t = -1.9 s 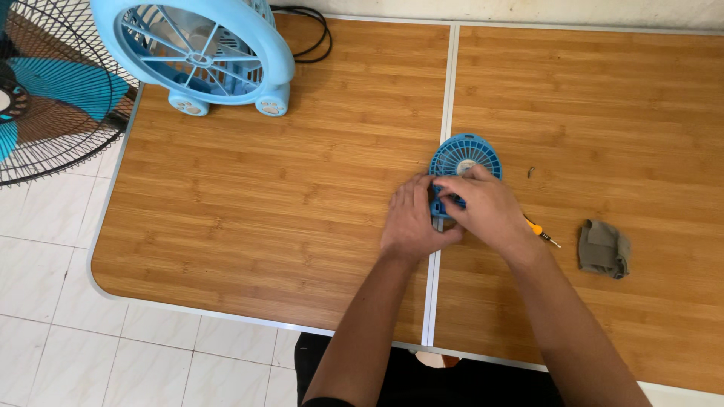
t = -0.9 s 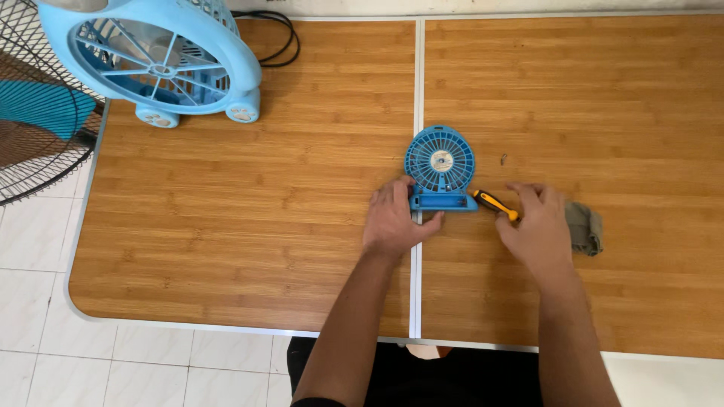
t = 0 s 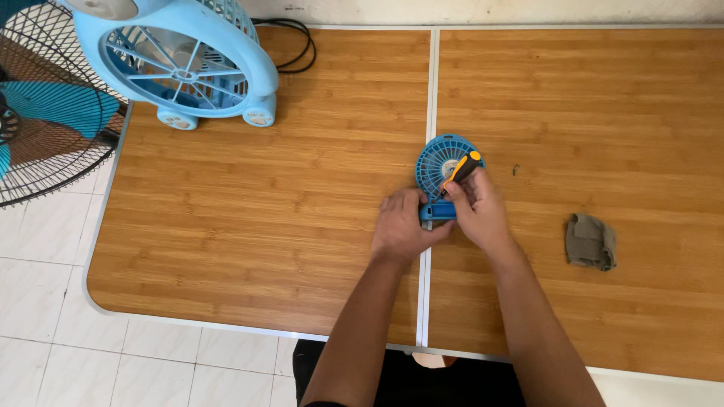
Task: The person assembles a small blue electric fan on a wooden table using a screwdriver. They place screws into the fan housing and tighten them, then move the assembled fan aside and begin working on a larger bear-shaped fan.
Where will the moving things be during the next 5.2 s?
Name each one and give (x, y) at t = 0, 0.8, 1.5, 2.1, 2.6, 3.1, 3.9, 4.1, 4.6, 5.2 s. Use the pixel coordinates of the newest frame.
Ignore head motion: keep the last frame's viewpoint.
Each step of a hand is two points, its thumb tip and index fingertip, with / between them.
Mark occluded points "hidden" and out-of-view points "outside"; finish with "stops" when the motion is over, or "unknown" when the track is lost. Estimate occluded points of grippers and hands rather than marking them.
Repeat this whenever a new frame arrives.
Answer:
yellow and black screwdriver: (458, 175) (461, 180) (460, 180) (442, 184) (435, 188) (436, 188) (435, 185) (444, 185) (437, 190) (437, 188)
right hand: (449, 183)/(452, 173) (451, 187)/(454, 175) (451, 187)/(453, 178) (436, 197)/(446, 167) (437, 201)/(429, 173) (438, 196)/(428, 160) (428, 196)/(420, 164) (427, 196)/(433, 167) (430, 189)/(430, 166) (436, 199)/(431, 166)

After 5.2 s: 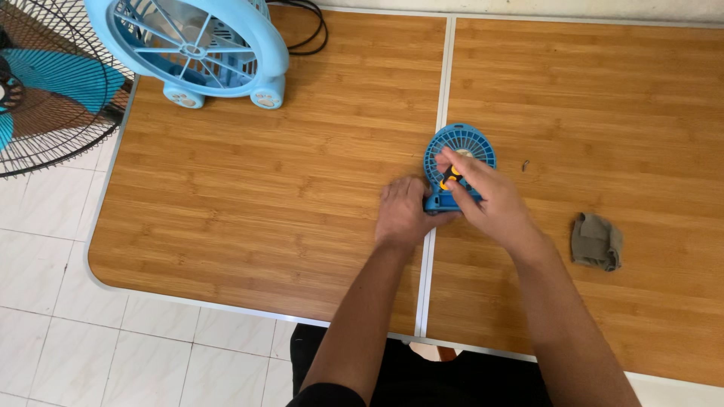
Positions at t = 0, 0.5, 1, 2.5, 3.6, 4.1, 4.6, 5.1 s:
right hand: (447, 189)/(444, 154) (449, 181)/(450, 155) (450, 172)/(449, 138) (437, 180)/(448, 156) (437, 179)/(454, 148) (451, 179)/(455, 135) (443, 181)/(458, 139) (441, 182)/(458, 138)

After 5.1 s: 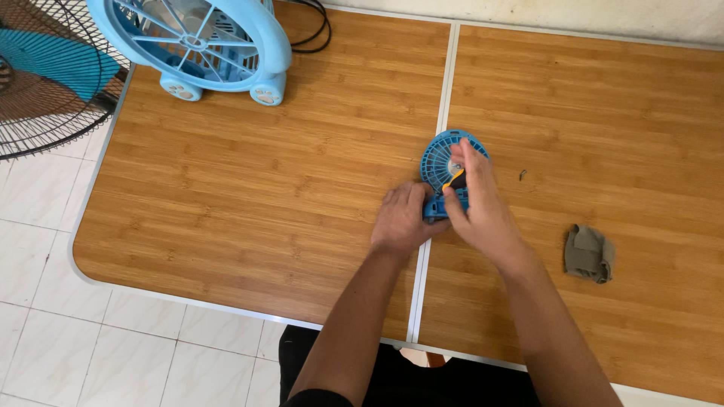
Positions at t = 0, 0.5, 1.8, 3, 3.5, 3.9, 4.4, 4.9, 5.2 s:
right hand: (446, 190)/(466, 147) (438, 182)/(452, 143) (442, 182)/(449, 153) (435, 180)/(460, 137) (440, 186)/(451, 149) (455, 184)/(472, 146) (436, 183)/(474, 186) (435, 188)/(454, 148) (444, 185)/(452, 139)

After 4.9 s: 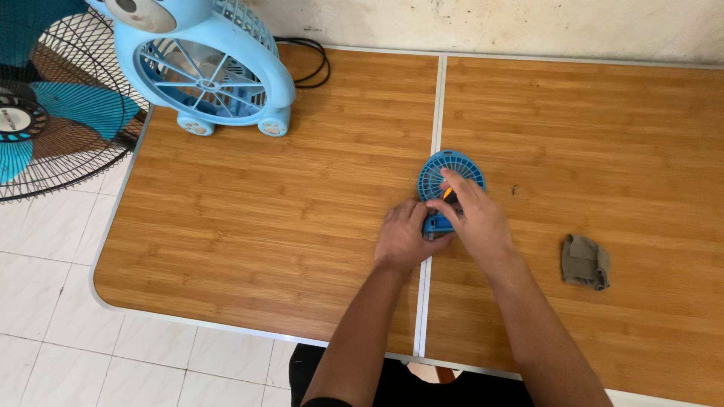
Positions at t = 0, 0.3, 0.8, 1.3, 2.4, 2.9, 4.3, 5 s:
yellow and black screwdriver: (448, 194) (442, 196) (444, 198) (443, 199) (475, 210) (518, 241) (534, 252) (534, 252)
left hand: (449, 237)/(428, 209) (449, 236)/(429, 209) (451, 236)/(429, 209) (446, 235)/(429, 206) (450, 237)/(430, 207) (447, 233)/(434, 208) (436, 232)/(422, 190) (438, 238)/(441, 202)
right hand: (429, 206)/(444, 168) (436, 202)/(440, 160) (435, 204)/(439, 167) (432, 207)/(439, 169) (452, 206)/(486, 201) (507, 219)/(523, 221) (522, 193)/(524, 187) (521, 237)/(532, 231)

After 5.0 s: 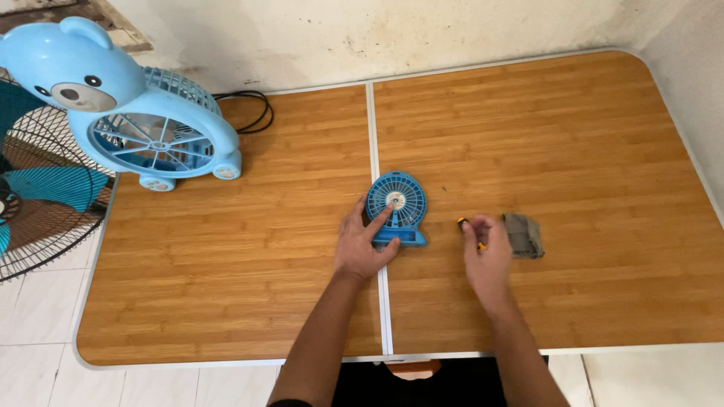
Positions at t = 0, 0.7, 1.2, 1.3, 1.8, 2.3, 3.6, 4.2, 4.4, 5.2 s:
small blue fan: (396, 209) (404, 267) (411, 271) (414, 272) (419, 269) stops
tiny dark screw: hidden hidden hidden (443, 238) hidden hidden (423, 220) hidden hidden hidden
left hand: (396, 242)/(392, 209) (408, 307)/(401, 269) (406, 262)/(395, 224) (411, 262)/(400, 226) (408, 254)/(401, 224) (404, 252)/(399, 227) (402, 250)/(395, 227) (401, 249)/(394, 229) (402, 250)/(394, 229) (401, 246)/(397, 222)
right hand: (466, 226)/(476, 219) (442, 241)/(447, 237) (442, 239)/(446, 235) (443, 238)/(446, 234) (430, 232)/(428, 227) (436, 240)/(425, 234) (432, 221)/(430, 217) (422, 225)/(424, 225) (426, 227)/(425, 224) (469, 234)/(480, 220)

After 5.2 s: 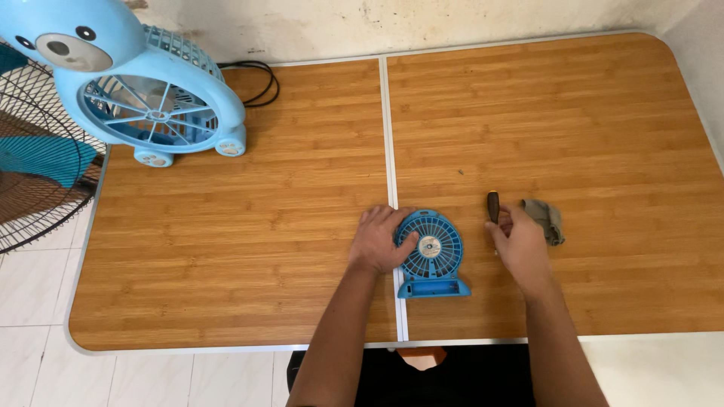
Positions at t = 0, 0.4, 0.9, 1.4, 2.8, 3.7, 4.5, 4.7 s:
yellow and black screwdriver: (494, 219) (469, 189) (477, 196) (469, 196) (453, 196) (439, 197) (445, 204) (444, 204)
right hand: (485, 223)/(495, 209) (459, 196)/(478, 176) (464, 204)/(490, 187) (457, 205)/(482, 187) (450, 205)/(465, 171) (439, 205)/(438, 171) (443, 210)/(446, 177) (447, 211)/(447, 175)

